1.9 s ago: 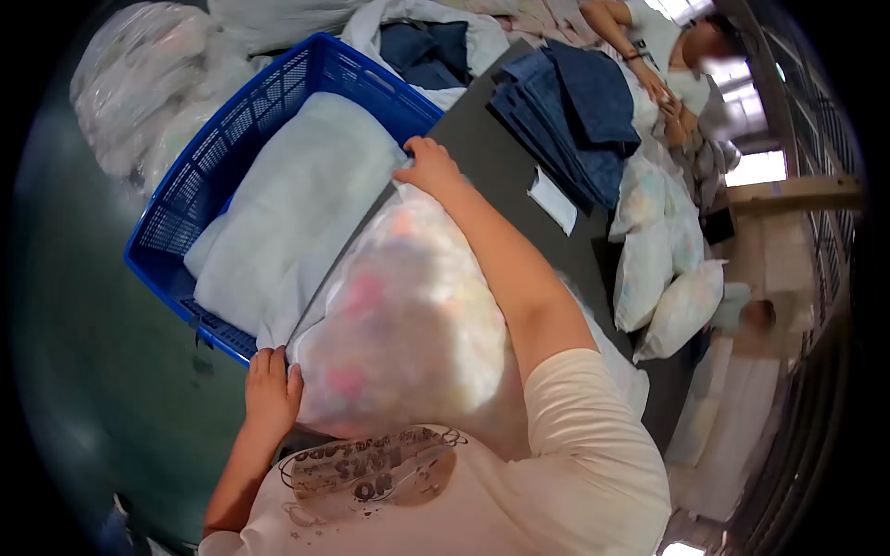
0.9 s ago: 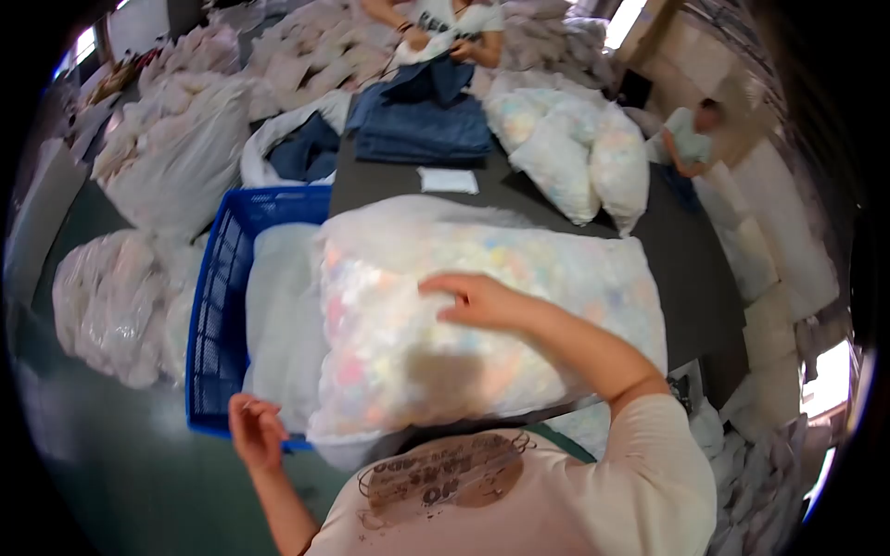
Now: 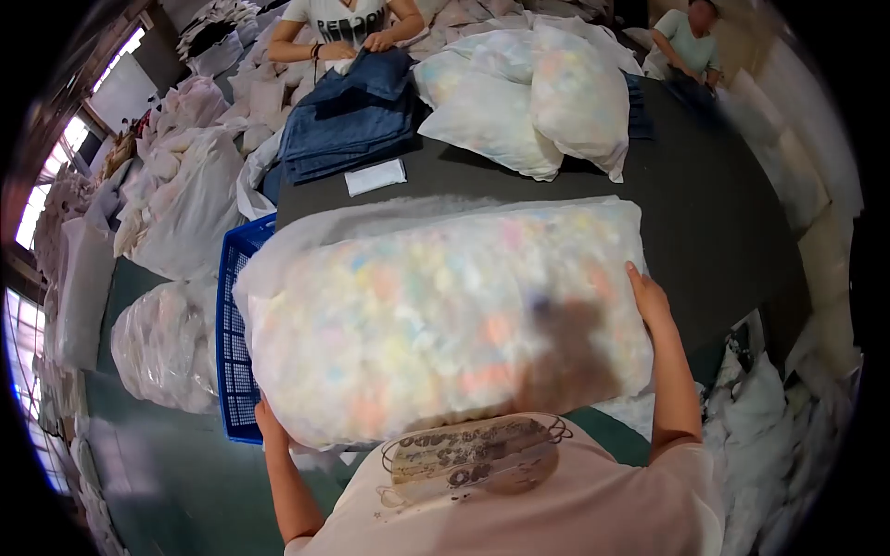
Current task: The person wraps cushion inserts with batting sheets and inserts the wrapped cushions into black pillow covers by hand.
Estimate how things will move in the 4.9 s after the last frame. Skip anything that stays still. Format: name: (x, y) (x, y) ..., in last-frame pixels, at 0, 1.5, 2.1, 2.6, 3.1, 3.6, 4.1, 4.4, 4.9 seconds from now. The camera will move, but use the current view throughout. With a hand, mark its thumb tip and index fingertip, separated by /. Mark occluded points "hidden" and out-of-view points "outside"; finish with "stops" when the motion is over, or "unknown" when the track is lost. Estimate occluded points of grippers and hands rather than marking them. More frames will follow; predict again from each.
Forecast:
cushion insert with multicolored foam filling: (452, 327) (453, 328) (444, 323) (443, 332) (429, 334) (403, 340) (532, 285) (582, 253) (577, 288)
white batting sheet: (396, 222) (417, 234) (394, 238) (358, 271) (350, 279) (347, 286) (546, 149) (609, 246) (585, 289)
left hand: (272, 389)/(281, 392) (206, 316)/(211, 307) (258, 341)/(250, 332) (272, 350)/(277, 347) (268, 374)/(278, 368) (194, 360)/(220, 347) (633, 239)/(621, 220) (690, 314)/(691, 303) (677, 434)/(688, 422)
right hand: (631, 263)/(637, 280) (637, 206)/(640, 202) (479, 230)/(473, 174) (403, 328)/(407, 302) (404, 379)/(428, 326) (392, 380)/(420, 330) (607, 327)/(571, 306) (770, 267)/(758, 239) (655, 192)/(684, 188)

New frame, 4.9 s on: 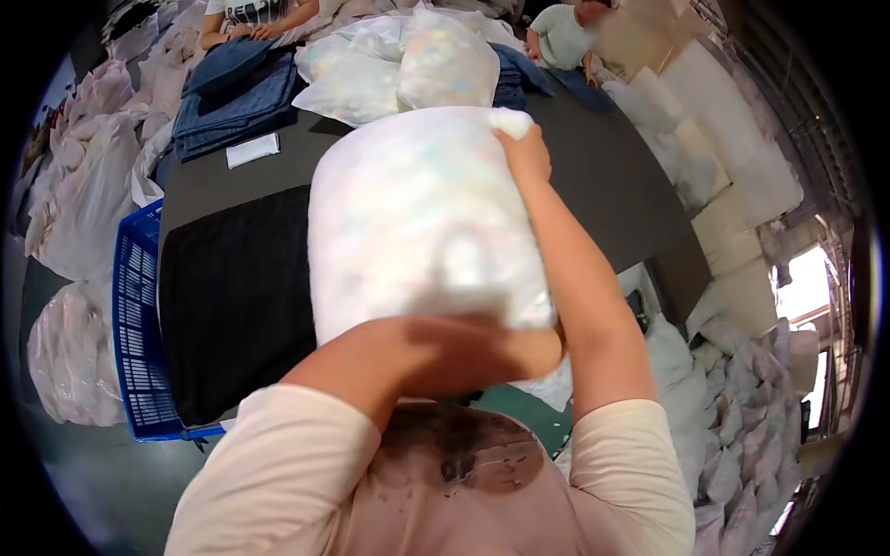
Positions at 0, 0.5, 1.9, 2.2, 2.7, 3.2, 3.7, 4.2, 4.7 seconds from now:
cushion insert with multicolored foam filling: (428, 236) (431, 259) (434, 200) (422, 235) (440, 336) (457, 504) (374, 486) (249, 432) (229, 355)
white batting sheet: (417, 215) (408, 239) (410, 178) (398, 213) (439, 309) (461, 488) (379, 469) (253, 414) (207, 336)
black pillow cover: (243, 299) (243, 299) (243, 299) (243, 299) (243, 299) (281, 283) (282, 288) (218, 291) (196, 304)
left hand: (542, 354)/(552, 341) (507, 194)/(503, 165) (503, 170)/(487, 153) (511, 202)/(496, 170) (255, 308)/(258, 293) (293, 391)/(295, 376) (284, 358)/(282, 358) (244, 257)/(244, 260) (197, 180)/(203, 185)
right hand: (491, 134)/(526, 133) (521, 142)/(522, 144) (456, 178)/(452, 189) (463, 198)/(464, 203) (523, 305)/(542, 296) (544, 555)/(567, 547) unknown

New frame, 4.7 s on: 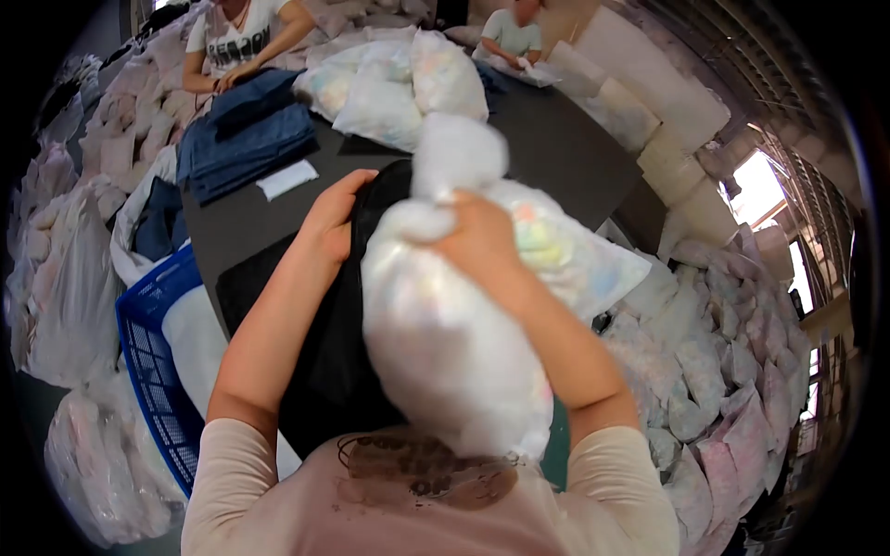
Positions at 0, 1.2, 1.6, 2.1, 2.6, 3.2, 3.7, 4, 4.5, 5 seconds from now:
cushion insert with multicolored foam filling: (487, 306) (540, 280) (531, 283) (563, 274) (572, 271) (555, 269) (523, 294) (551, 279) (505, 318) (450, 361)
white batting sheet: (445, 306) (424, 396) (546, 226) (586, 214) (579, 230) (567, 238) (540, 254) (564, 251) (513, 310) (392, 432)
black pillow cover: (334, 320) (412, 249) (416, 265) (426, 250) (410, 251) (441, 232) (441, 239) (448, 241) (501, 247) (435, 271)
left hand: (376, 172)/(390, 176) (473, 306)/(473, 312) (507, 354)/(505, 343) (478, 321)/(474, 323) (470, 352)/(462, 353) (523, 272)/(516, 275) (528, 277)/(521, 283) (550, 280)/(536, 280) (636, 291)/(628, 285) (432, 342)/(394, 295)
right hand: (413, 235)/(443, 207) (397, 302)/(396, 280) (483, 219)/(488, 219) (579, 246)/(573, 254) (586, 240)/(588, 217) (611, 284)/(598, 278) (552, 257)/(543, 241) (587, 300)/(580, 272) (578, 255)/(574, 230) (555, 243)/(545, 234)

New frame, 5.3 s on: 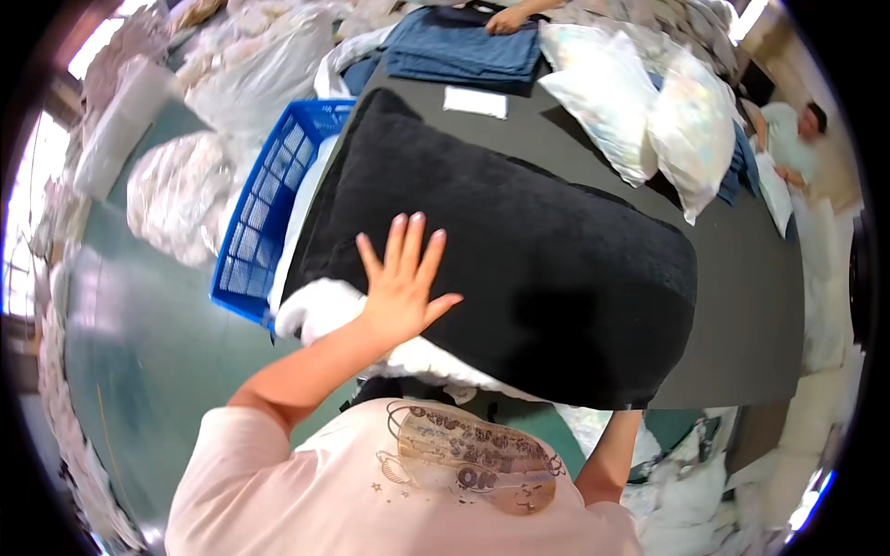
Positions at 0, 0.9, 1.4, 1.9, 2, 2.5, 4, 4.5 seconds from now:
cushion insert with multicolored foam filling: (410, 357) (335, 322) (398, 356) (389, 347) (389, 347) (526, 383) (455, 334) (476, 284)
white batting sheet: (320, 309) (289, 294) hidden hidden hidden hidden hidden hidden
black pillow cover: (501, 257) (356, 231) (346, 239) (438, 268) (456, 280) (534, 294) (477, 274) (465, 239)
left hand: (446, 302)/(430, 235) (300, 269)/(290, 280) (260, 285)/(246, 287) (411, 247)/(414, 192) (405, 245)/(411, 194) (389, 168)/(389, 139) (352, 348)/(365, 329) (328, 281)/(336, 267)
right hand: (658, 347)/(655, 331) (328, 328)/(307, 307) (327, 269)/(322, 264) (425, 364)/(423, 364) (526, 383)/(533, 375) (651, 339)/(673, 325) (515, 343)/(489, 323) (525, 314)/(498, 291)

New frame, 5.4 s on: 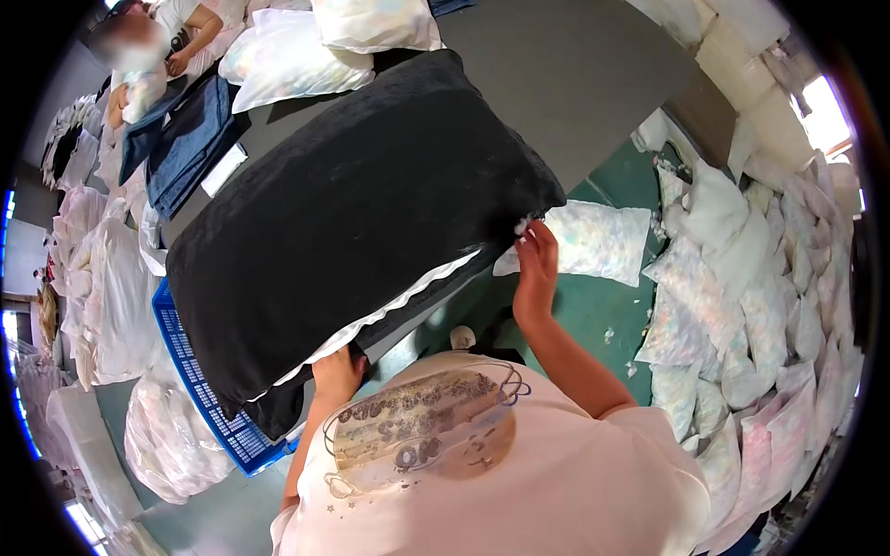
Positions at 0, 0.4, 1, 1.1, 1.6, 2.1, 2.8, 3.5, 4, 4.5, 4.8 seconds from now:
cushion insert with multicolored foam filling: (389, 306) (389, 306) (389, 306) (364, 323) (338, 280) (382, 272) (382, 272) (382, 272) (382, 272) (382, 272) hidden
black pillow cover: (362, 222) (363, 217) (345, 232) (341, 233) (333, 204) (348, 210) (354, 201) (354, 180) (328, 203) (285, 240) (256, 272)
left hand: (364, 359)/(344, 327) (368, 365)/(352, 329) (406, 348)/(399, 307) (403, 350)/(399, 309) (397, 342)/(399, 300) (285, 403)/(272, 385) (330, 400)/(321, 387) (558, 179)/(540, 170) (520, 208)/(536, 177) (307, 334)/(313, 303) (283, 356)/(287, 335)
right hand: (534, 238)/(535, 220) (513, 247)/(512, 242) (448, 263)/(430, 265) (417, 273)/(399, 274) (359, 195)/(345, 193) (512, 214)/(510, 215) (531, 186)/(536, 200) (532, 201)/(524, 199) (373, 296)/(360, 289) (333, 340)/(345, 337) (305, 366)/(314, 360)

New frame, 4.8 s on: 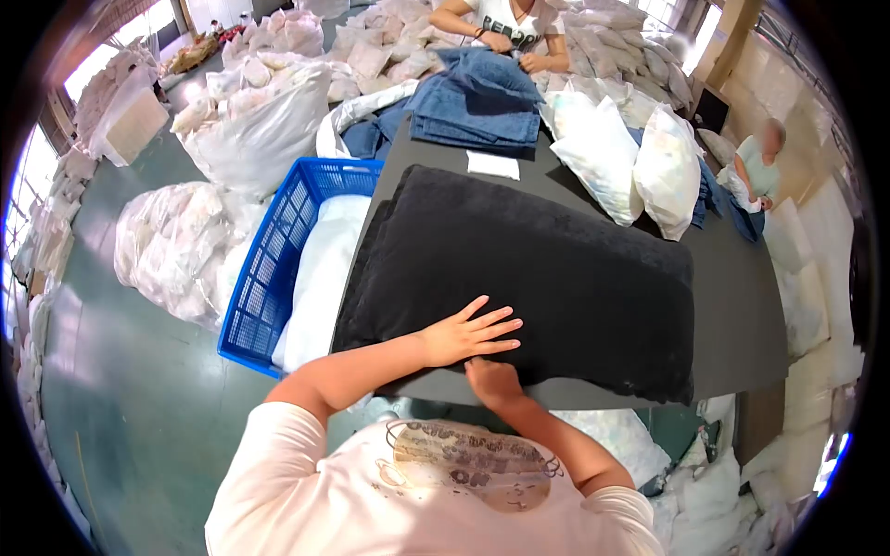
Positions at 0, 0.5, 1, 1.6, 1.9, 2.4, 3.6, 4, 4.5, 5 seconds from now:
black pillow cover: (521, 278) (495, 283) (501, 299) (496, 313) (468, 301) (474, 301) (526, 292) (562, 286) (573, 296) (592, 360)
left hand: (474, 347)/(513, 342) (392, 339)/(424, 330) (379, 357)/(418, 334) (344, 351)/(335, 323) (341, 346)/(349, 355) (349, 336)/(351, 346) (366, 350)/(373, 320) (403, 251)/(387, 251) (385, 252)/(392, 256) (368, 263)/(384, 267)
right hand: (465, 366)/(474, 368) (412, 361)/(420, 367) (383, 372)/(391, 377) (388, 356)/(388, 358) (385, 357)/(387, 358) (365, 354)/(363, 357) (594, 353)/(594, 349) (689, 327)/(686, 335) (683, 334)/(677, 337) (698, 432)/(683, 420)

